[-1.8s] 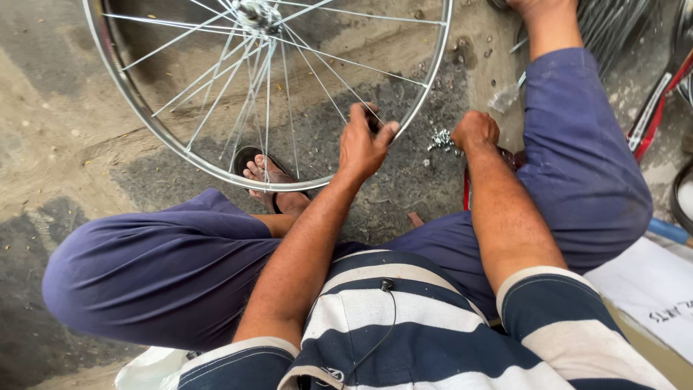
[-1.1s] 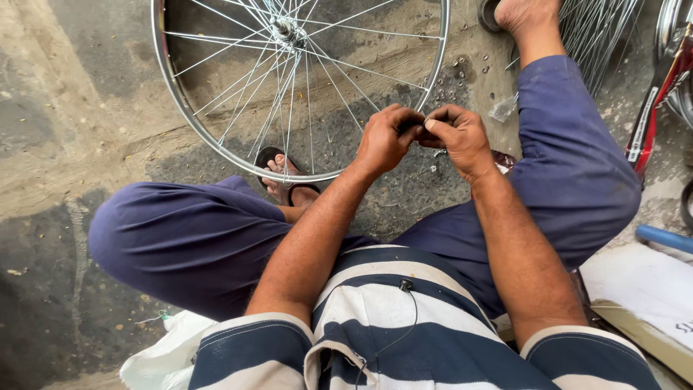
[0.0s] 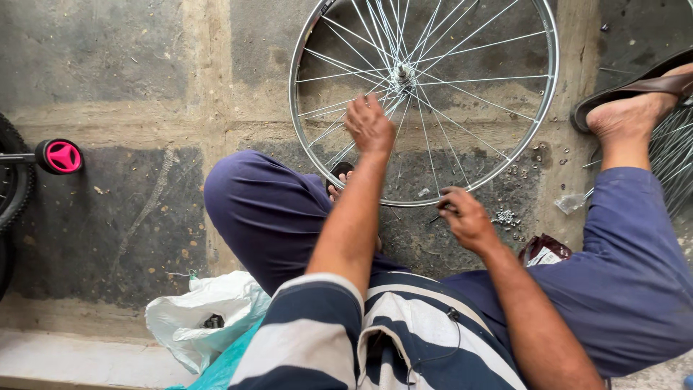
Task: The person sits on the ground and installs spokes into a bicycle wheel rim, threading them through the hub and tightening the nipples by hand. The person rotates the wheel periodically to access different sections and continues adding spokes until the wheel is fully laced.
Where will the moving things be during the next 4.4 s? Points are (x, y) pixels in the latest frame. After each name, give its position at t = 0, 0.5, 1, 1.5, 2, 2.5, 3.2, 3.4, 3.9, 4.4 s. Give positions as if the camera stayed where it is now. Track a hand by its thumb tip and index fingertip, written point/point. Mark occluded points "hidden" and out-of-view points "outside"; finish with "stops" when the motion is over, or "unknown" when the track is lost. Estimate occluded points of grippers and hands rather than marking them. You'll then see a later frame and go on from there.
silver spoked bicycle wheel: (404, 75) (404, 71) (412, 67) (409, 68) (416, 63) (417, 69) (393, 84) (394, 85) (393, 79) (392, 77)
left hand: (375, 115)/(369, 95) (424, 119)/(416, 121) (384, 77)/(392, 72) (386, 81)/(379, 81) (448, 150)/(446, 165) (445, 178)/(433, 174) (456, 163)/(449, 168) stops
right hand: (443, 210)/(440, 206) (444, 195)/(442, 191) (442, 194)/(441, 190) (447, 187)/(447, 184) (458, 181)/(457, 175) (467, 183)/(468, 177) (463, 180)/(474, 177) (463, 180)/(473, 177) (463, 178)/(476, 177) (462, 175)/(464, 173)

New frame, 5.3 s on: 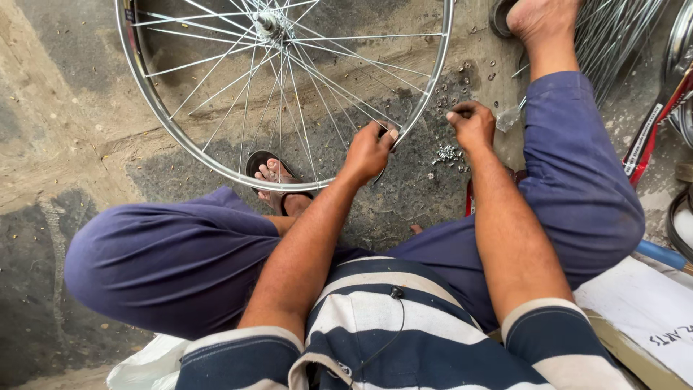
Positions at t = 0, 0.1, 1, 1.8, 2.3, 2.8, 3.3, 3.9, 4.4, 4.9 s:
silver spoked bicycle wheel: (272, 27) (269, 27) (270, 34) (275, 28) (285, 27) (282, 33) (285, 46) (290, 62) (284, 56) (276, 47)
small silver spoke nipple: hidden hidden hidden hidden (464, 118) (422, 115) (407, 152) hidden hidden hidden
left hand: (396, 132)/(392, 135) (391, 129)/(377, 136) (392, 125)/(378, 133) (396, 129)/(385, 141) (406, 133)/(401, 133) (356, 148)/(330, 121) (372, 148)/(364, 146) (388, 140)/(380, 137) (386, 138)/(379, 133) (375, 126)/(365, 118)
right hand: (448, 115)/(453, 109) (446, 111)/(451, 104) (450, 124)/(452, 118) (436, 143)/(437, 138) (474, 123)/(474, 112) (423, 117)/(427, 110) (415, 148)/(415, 141) (400, 156)/(410, 152) (396, 153)/(408, 150) (398, 148)/(402, 146)

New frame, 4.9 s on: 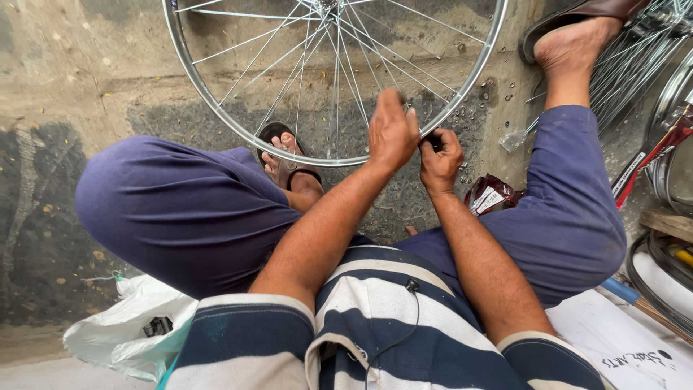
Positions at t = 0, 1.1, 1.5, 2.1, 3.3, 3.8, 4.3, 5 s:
silver spoked bicycle wheel: (328, 8) outside outside outside outside outside outside outside
left hand: (409, 110)/(400, 100) (432, 133)/(435, 109) (431, 121)/(434, 106) (438, 127)/(443, 106) (437, 127)/(443, 105) (438, 124)/(449, 104) outside outside
right hand: (423, 138)/(428, 136) (426, 136)/(434, 133) (429, 135)/(439, 128) (425, 132)/(439, 123) (424, 138)/(447, 121) (466, 116)/(472, 107) (544, 132)/(564, 116) (396, 22)/outside

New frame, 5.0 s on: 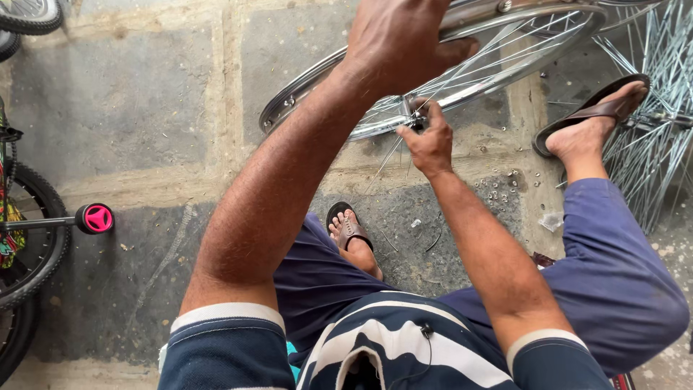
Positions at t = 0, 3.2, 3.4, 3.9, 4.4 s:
silver spoked bicycle wheel: (417, 87) (408, 93) (396, 118) (401, 101) (399, 123)
right hand: (402, 125)/(413, 106) (408, 142)/(401, 138) (406, 142)/(404, 133) (404, 147)/(410, 146) (426, 150)/(432, 148)

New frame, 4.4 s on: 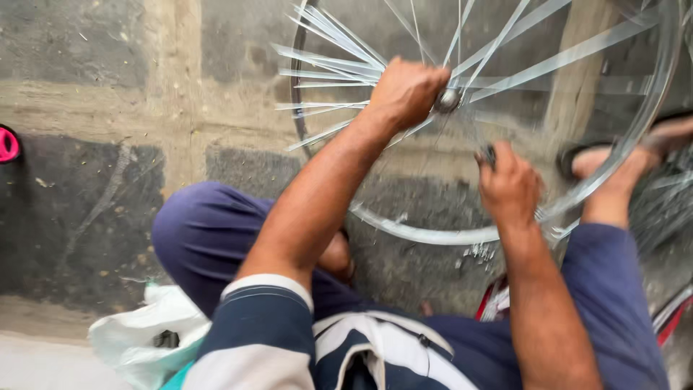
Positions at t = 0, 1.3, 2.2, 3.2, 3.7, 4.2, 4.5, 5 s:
silver spoked bicycle wheel: (447, 97) (407, 75) (414, 65) (420, 74) (423, 76) (419, 75) (413, 104) (408, 118)
left hand: (434, 77)/(434, 77) (408, 114)/(379, 88) (403, 115)/(391, 106) (390, 113)/(390, 93) (392, 109)/(387, 100) (404, 145)/(409, 152) (413, 150)/(405, 145) (425, 149)/(413, 146)
right hand: (477, 145)/(486, 144) (386, 171)/(394, 167) (425, 96)/(429, 94) (448, 133)/(452, 125) (397, 159)/(399, 153) (398, 198)/(390, 196) (440, 194)/(451, 194) (474, 185)/(487, 184)

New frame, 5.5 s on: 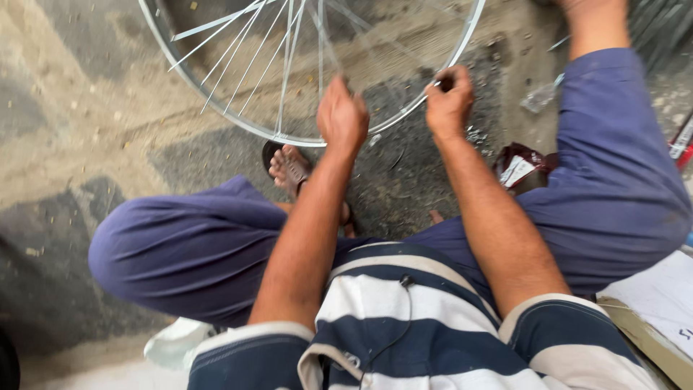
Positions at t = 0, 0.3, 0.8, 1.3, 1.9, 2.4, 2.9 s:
silver spoked bicycle wheel: (309, 9) outside outside (286, 3) (290, 14) (293, 11) (296, 20)
left hand: (360, 92)/(346, 78) (377, 117)/(366, 114) (389, 109)/(383, 106) (397, 103)/(388, 99) (401, 101)/(394, 96) (401, 97)/(395, 97) (403, 92)/(398, 94)
right hand: (431, 86)/(440, 78) (429, 85)/(437, 79) (484, 62)/(489, 54) (468, 73)/(469, 70) (474, 119)/(474, 112) (463, 127)/(469, 121) (454, 102)/(455, 98)

